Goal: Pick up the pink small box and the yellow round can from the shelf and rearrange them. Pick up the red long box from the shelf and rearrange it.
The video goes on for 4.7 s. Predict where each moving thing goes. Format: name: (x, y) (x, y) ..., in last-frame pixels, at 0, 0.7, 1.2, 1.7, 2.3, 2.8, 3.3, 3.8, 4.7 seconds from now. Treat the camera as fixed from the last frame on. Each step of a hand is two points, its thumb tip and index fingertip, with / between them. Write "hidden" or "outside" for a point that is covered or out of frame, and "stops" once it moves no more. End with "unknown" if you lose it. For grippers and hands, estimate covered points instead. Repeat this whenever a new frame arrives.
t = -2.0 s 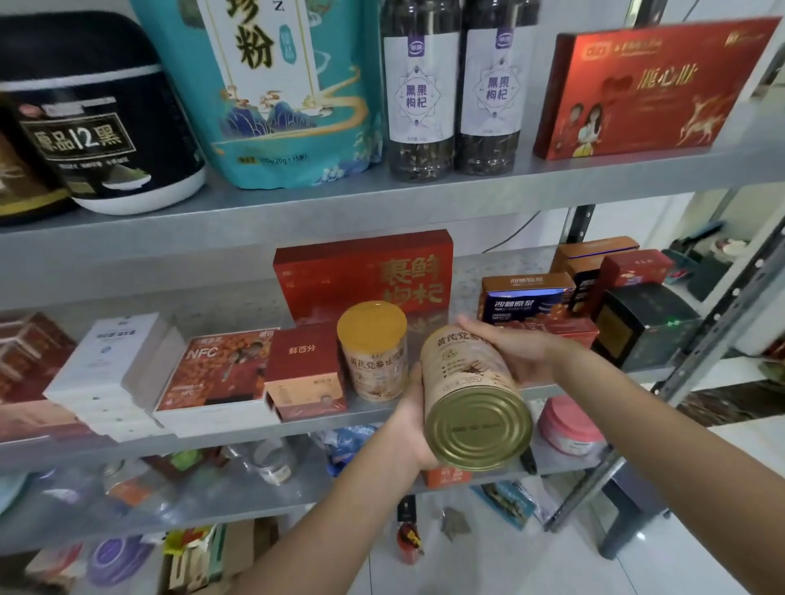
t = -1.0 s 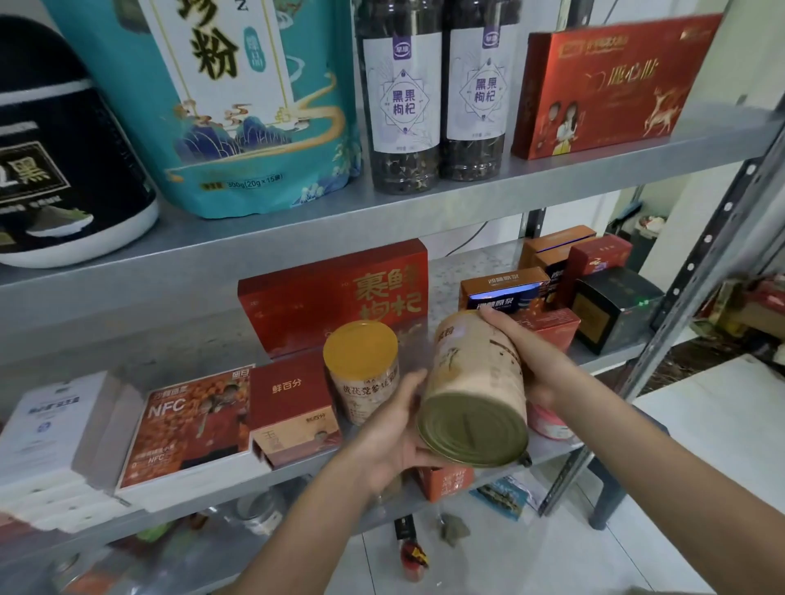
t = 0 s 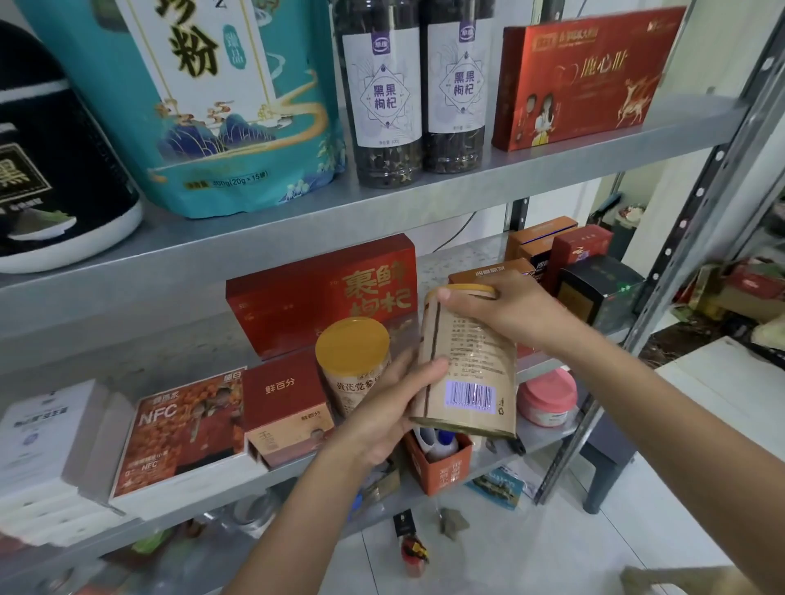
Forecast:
beige can with yellow lid: (467, 362) (466, 379) (446, 354) (423, 349) (424, 362) (430, 357) stops
long red box with gold lettering: (324, 297) (324, 297) (324, 297) (324, 297) (324, 297) (332, 296) (336, 302) (340, 296) (488, 494)
left hand: (445, 359)/(450, 344) (489, 402)/(439, 330) (385, 366)/(358, 314) (377, 368)/(358, 321) (311, 344)/(281, 312) (302, 370)/(288, 342) (302, 371)/(287, 344) (260, 362)/(161, 306) (305, 459)/(342, 463)
right hand: (435, 291)/(451, 311) (446, 320)/(443, 314) (427, 338)/(433, 300) (409, 353)/(417, 324) (406, 324)/(403, 299) (364, 286)/(344, 246) (376, 298)/(362, 263) (412, 311)/(401, 256) (616, 454)/(588, 412)

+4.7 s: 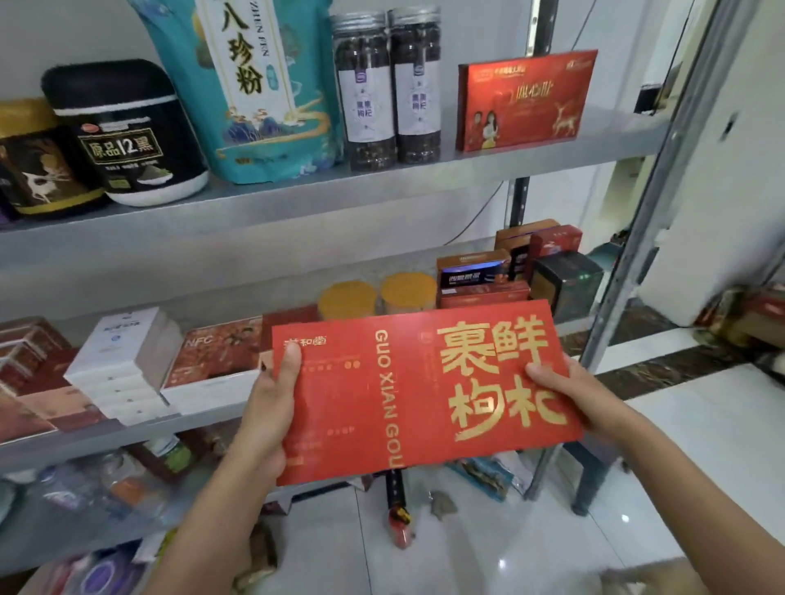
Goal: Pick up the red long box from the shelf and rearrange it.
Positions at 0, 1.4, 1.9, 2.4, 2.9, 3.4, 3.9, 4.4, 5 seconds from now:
long red box with gold lettering: (420, 390) (462, 386) (491, 330) (461, 344) (465, 321) (452, 338) (469, 368) (455, 390) (401, 379)
left hand: (292, 336)/(319, 355) (423, 357)/(426, 358) (388, 363)/(370, 346) (334, 350)/(315, 316) (300, 336)/(315, 320) (307, 358)/(290, 313) (329, 370)/(305, 321) (362, 338)/(384, 344) (277, 365)/(291, 354)
right hand: (515, 369)/(512, 351) (501, 356)/(484, 358) (482, 342)/(496, 328) (583, 287)/(551, 322) (571, 360)/(564, 326) (591, 333)/(587, 284) (586, 370)/(568, 325) (508, 480)/(502, 445) (559, 341)/(495, 350)

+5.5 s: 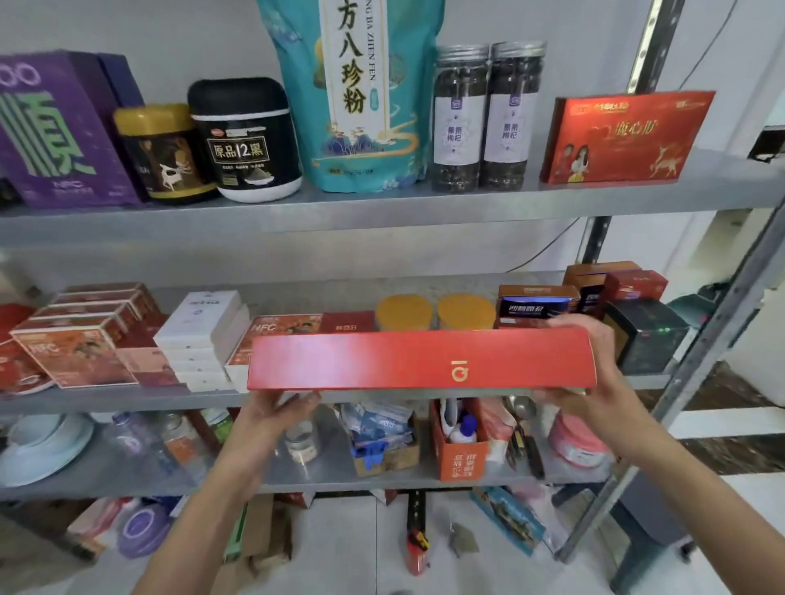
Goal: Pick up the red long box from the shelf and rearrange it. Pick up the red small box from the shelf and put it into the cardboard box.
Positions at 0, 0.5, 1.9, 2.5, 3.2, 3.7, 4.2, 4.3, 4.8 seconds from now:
long red box with gold lettering: (421, 361) (412, 278) (394, 277) stops
small red box with deer picture: (545, 339) (545, 339) (545, 339) (543, 346) (583, 340) (578, 357) (596, 353) (601, 350) (625, 360)
left hand: (321, 404)/(307, 362) (303, 277)/(330, 284) (434, 284)/(433, 255) (460, 328)/(463, 293) (542, 328)/(547, 298) (524, 325)/(517, 304) (598, 368)/(586, 334) (591, 351)/(591, 343) (577, 344)/(563, 310)
right hand: (522, 394)/(547, 320) (489, 279)/(514, 238) (535, 305)/(529, 293) (569, 356)/(568, 327) (619, 371)/(627, 344) (615, 373)/(614, 369) (639, 345)/(611, 356) (628, 363)/(626, 355) (643, 380)/(655, 357)

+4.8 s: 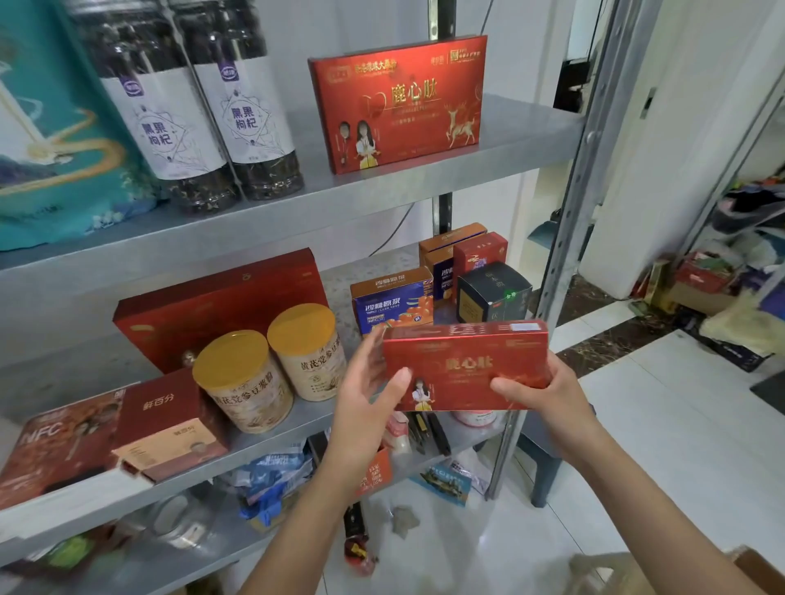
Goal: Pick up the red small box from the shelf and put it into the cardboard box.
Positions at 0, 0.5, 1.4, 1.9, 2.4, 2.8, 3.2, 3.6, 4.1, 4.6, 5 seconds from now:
small red box with deer picture: (466, 367) (453, 387) (428, 355) (431, 366) (525, 385) (695, 507) outside outside outside outside outside
left hand: (413, 367)/(393, 327) (439, 388)/(435, 346) (427, 366)/(429, 324) (381, 317)/(391, 322) (474, 378)/(472, 349) (638, 461)/(644, 447) (752, 582)/(745, 519) outside/(739, 571) outside/(751, 583) (688, 537)/(656, 474) (442, 406)/(414, 349)
right hand: (488, 383)/(498, 346) (450, 398)/(450, 348) (441, 375)/(441, 336) (465, 392)/(465, 363) (550, 424)/(542, 435) outside/(737, 539) outside outside outside outside (530, 399)/(536, 355)

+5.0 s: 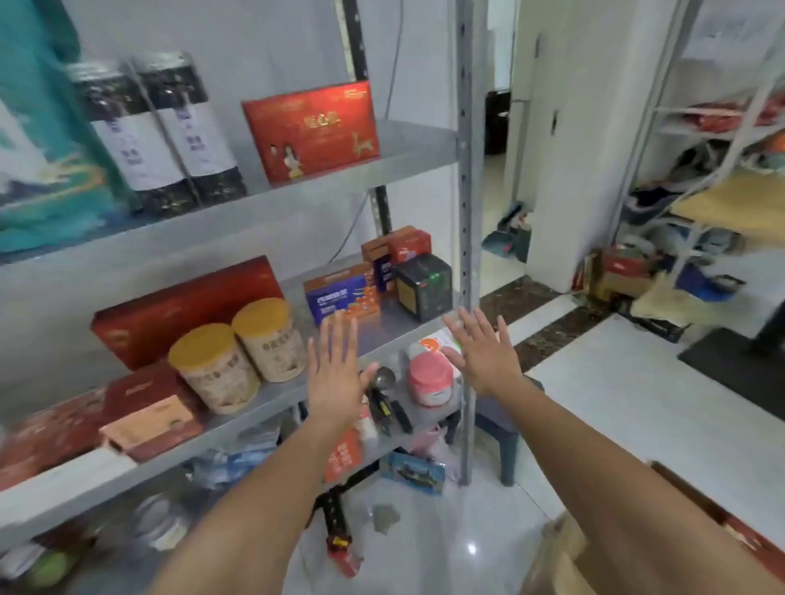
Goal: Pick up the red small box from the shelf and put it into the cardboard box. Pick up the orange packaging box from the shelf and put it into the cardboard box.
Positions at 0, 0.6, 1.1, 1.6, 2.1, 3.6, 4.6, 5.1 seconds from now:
orange and blue box: (342, 296) (342, 296) (342, 296) (342, 296) (337, 298) (353, 301) (360, 296) (344, 296)
left hand: (376, 359)/(348, 316) (285, 330)/(245, 300) (285, 316)/(248, 293) (286, 316)/(252, 299) (286, 317)/(253, 299) (303, 276)/(321, 294) (329, 295)/(304, 272) (361, 289)/(343, 271)
right hand: (445, 347)/(448, 314) (350, 299)/(345, 267) (344, 296)/(338, 259) (340, 312)/(338, 271) (350, 309)/(342, 272) (364, 273)/(369, 259) (364, 301)/(372, 280) (351, 327)/(345, 267)

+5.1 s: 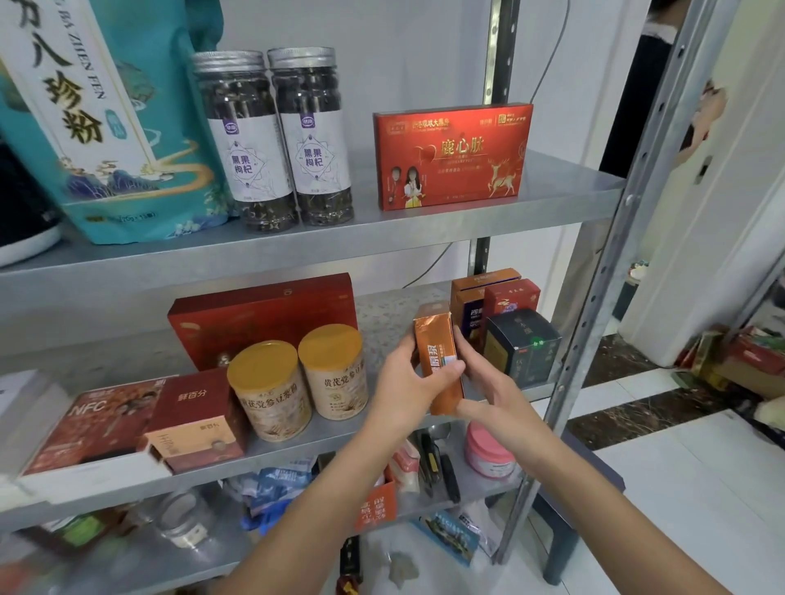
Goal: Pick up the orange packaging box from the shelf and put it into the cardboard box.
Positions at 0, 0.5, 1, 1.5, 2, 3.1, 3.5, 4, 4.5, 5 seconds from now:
orange and blue box: (438, 362) (456, 366) (474, 371) (475, 361) (471, 369) (486, 380) (486, 394) (471, 391) (547, 454) outside
left hand: (461, 361)/(442, 329) (455, 365)/(451, 343) (463, 372)/(451, 342) (454, 359)/(442, 331) (435, 366)/(443, 352) (456, 362)/(433, 322) (469, 391)/(420, 337) (436, 375)/(426, 355) (528, 449)/(542, 460) (737, 554)/outside
right hand: (439, 405)/(446, 326) (475, 335)/(478, 303) (485, 329)/(471, 346) (490, 326)/(474, 341) (488, 326)/(489, 339) (514, 346)/(505, 356) (513, 350)/(516, 361) (495, 393)/(488, 378) (546, 495)/(579, 437) outside

